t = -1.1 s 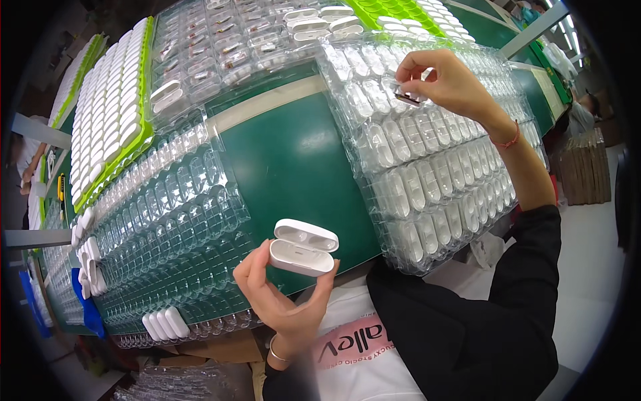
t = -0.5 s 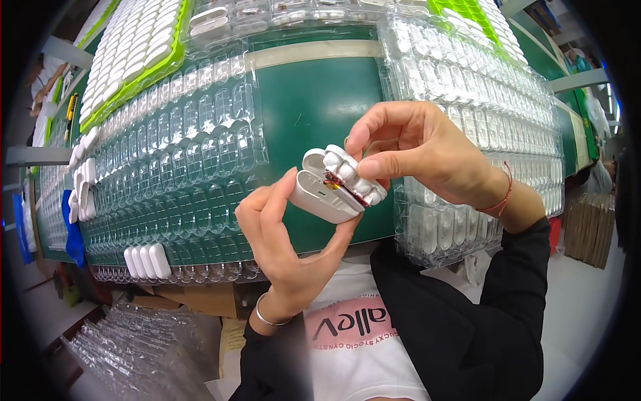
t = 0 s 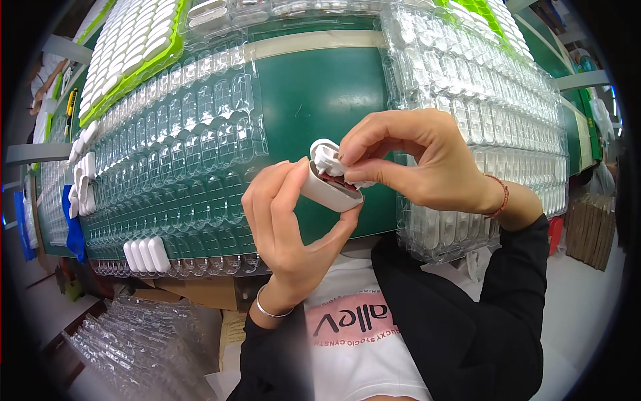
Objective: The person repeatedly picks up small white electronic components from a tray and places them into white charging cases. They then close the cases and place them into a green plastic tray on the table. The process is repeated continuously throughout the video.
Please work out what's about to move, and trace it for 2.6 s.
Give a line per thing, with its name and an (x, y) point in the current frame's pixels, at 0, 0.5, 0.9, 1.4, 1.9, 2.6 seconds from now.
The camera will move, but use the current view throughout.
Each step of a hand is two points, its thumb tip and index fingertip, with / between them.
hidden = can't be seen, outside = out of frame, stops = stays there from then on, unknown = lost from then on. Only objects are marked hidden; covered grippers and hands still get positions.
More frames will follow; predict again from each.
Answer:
white charging case: (330, 187) (329, 189) (331, 189) (315, 186) (335, 199) (312, 205)
white electronic insert with wires: (339, 167) (335, 175) (328, 176) (314, 177) hidden hidden
left hand: (342, 196)/(306, 163) (345, 198)/(307, 166) (350, 199)/(306, 167) (344, 197)/(279, 165) (337, 234)/(293, 189) (303, 214)/(306, 188)
right hand: (359, 174)/(350, 162) (359, 181)/(349, 176) (358, 185)/(349, 185) (367, 184)/(345, 170) (350, 211)/(332, 191) (340, 201)/(323, 186)

